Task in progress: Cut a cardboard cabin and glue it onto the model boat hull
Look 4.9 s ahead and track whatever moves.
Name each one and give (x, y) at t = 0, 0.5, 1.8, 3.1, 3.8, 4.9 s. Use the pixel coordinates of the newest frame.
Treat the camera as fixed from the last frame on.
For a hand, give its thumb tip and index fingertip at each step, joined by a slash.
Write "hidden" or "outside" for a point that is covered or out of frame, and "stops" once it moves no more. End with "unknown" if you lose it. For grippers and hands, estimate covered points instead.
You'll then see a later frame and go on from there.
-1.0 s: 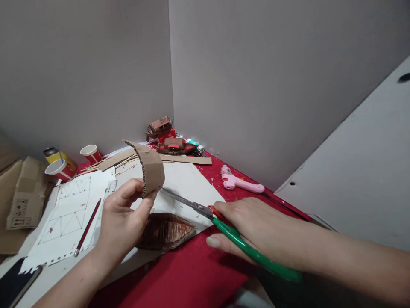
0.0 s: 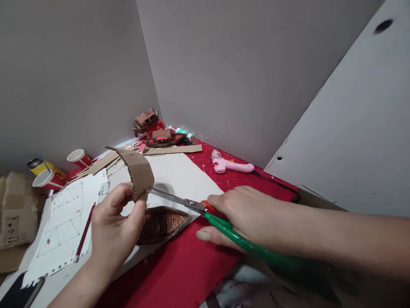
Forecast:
curved cardboard cabin piece: (140, 171) (138, 173) (143, 175) (147, 183) (154, 185) (135, 180)
green and orange handled scissors: (205, 211) (205, 210) (207, 210) (212, 212) (214, 216) (222, 212)
left hand: (143, 197)/(143, 197) (146, 192)/(139, 189) (142, 190)/(134, 195) (150, 195)/(140, 202) (157, 194)/(148, 200) (137, 185)/(127, 192)
right hand: (196, 231)/(223, 224) (197, 228)/(220, 221) (199, 232)/(227, 220) (211, 235)/(229, 229) (214, 237)/(234, 233) (223, 236)/(237, 231)

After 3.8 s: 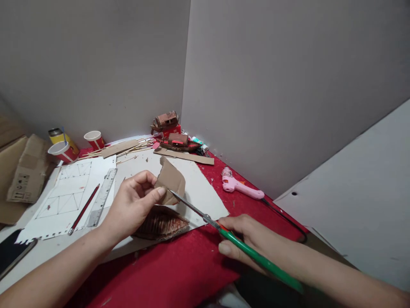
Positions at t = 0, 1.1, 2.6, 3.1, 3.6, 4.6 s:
curved cardboard cabin piece: (170, 180) (154, 169) (171, 174) (172, 179) (172, 181) (164, 169)
green and orange handled scissors: (218, 228) (228, 225) (220, 226) (217, 225) (221, 226) (224, 228)
left hand: (171, 189)/(160, 192) (155, 174)/(142, 178) (168, 189)/(167, 189) (170, 189)/(162, 190) (170, 189)/(161, 187) (164, 186)/(150, 188)
right hand: (214, 247)/(234, 250) (227, 248)/(239, 249) (213, 241)/(231, 246) (212, 245)/(231, 249) (218, 243)/(232, 249) (229, 231)/(232, 266)

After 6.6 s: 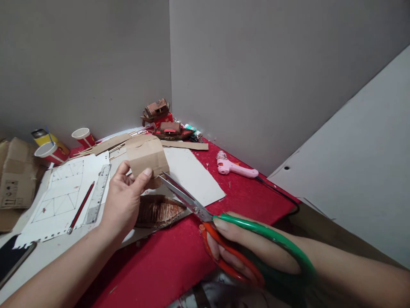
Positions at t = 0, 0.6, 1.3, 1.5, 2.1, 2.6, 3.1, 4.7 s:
curved cardboard cabin piece: (147, 160) (146, 158) (137, 159) (135, 161) (129, 168) (131, 169) (134, 170) (143, 162)
green and orange handled scissors: (208, 220) (205, 224) (192, 220) (190, 220) (179, 219) (176, 223) (183, 219) (215, 241)
left hand: (155, 168)/(145, 159) (155, 169)/(146, 159) (153, 169)/(144, 156) (154, 167)/(147, 155) (151, 169)/(148, 167) (150, 169)/(149, 163) (154, 171)/(152, 169) (156, 175)/(166, 164)
right hand: (211, 217)/(221, 263) (210, 217)/(216, 267) (193, 220)/(189, 252) (192, 224)/(187, 252) (177, 225)/(177, 246) (170, 233)/(177, 252) (181, 230)/(184, 252) (215, 247)/(238, 293)

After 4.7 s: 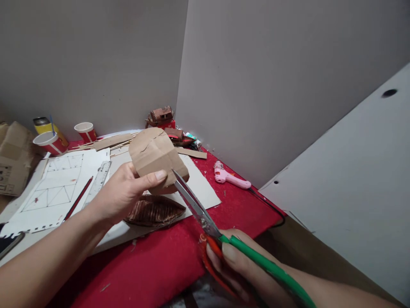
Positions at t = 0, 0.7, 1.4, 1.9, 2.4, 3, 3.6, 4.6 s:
curved cardboard cabin piece: (157, 157) (159, 165) (161, 186) (155, 190) (154, 184) (152, 187) (162, 161) (166, 167)
green and orange handled scissors: (217, 238) (219, 247) (233, 256) (224, 246) (216, 237) (202, 227) (205, 210) hidden
left hand: (170, 170)/(176, 162) (162, 190)/(167, 177) (166, 220)/(161, 211) (165, 217)/(164, 219) (154, 197)/(163, 205) (156, 195)/(157, 201) (154, 161)/(146, 181) (158, 175)/(142, 186)
right hand: (218, 242)/(235, 288) (231, 263)/(224, 288) (243, 285)/(252, 293) unknown

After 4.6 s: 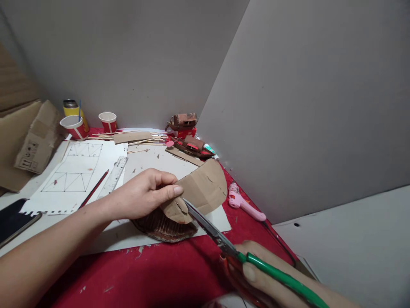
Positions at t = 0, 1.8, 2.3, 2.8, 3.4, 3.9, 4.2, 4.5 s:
curved cardboard cabin piece: (197, 190) (192, 206) (194, 209) (178, 156) (186, 156) (184, 160) (178, 158) (183, 164)
green and orange handled scissors: hidden hidden hidden (254, 246) (233, 220) (230, 219) (225, 216) (222, 220)
left hand: (188, 197)/(168, 204) (192, 201)/(172, 214) (191, 205)/(166, 214) (173, 163)/(167, 176) (186, 177)/(182, 181) (188, 186)/(188, 180) (185, 189)/(183, 180) (187, 191)/(183, 188)

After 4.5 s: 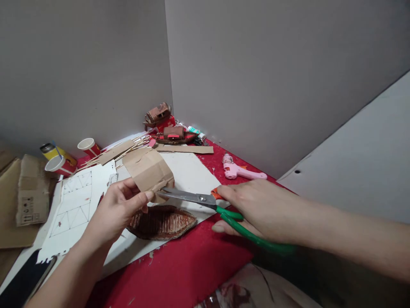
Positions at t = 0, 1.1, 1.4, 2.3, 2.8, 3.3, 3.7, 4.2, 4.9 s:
curved cardboard cabin piece: (149, 170) (157, 172) (157, 173) (143, 166) (116, 154) (150, 171) (151, 171) (149, 170) (144, 178)
green and orange handled scissors: (213, 204) (212, 206) (212, 205) (195, 195) (223, 198) (213, 207) (204, 216) (193, 220) (196, 230)
left hand: (160, 195)/(158, 192) (166, 191)/(161, 189) (167, 190)/(164, 189) (149, 181)/(153, 175) (119, 168)/(119, 160) (136, 178)/(135, 170) (137, 178)/(136, 170) (139, 178)/(130, 180) (130, 177)/(131, 192)
right hand: (214, 224)/(230, 211) (214, 237)/(229, 216) (214, 239)/(231, 217) (197, 224)/(210, 209) (234, 226)/(221, 207) unknown

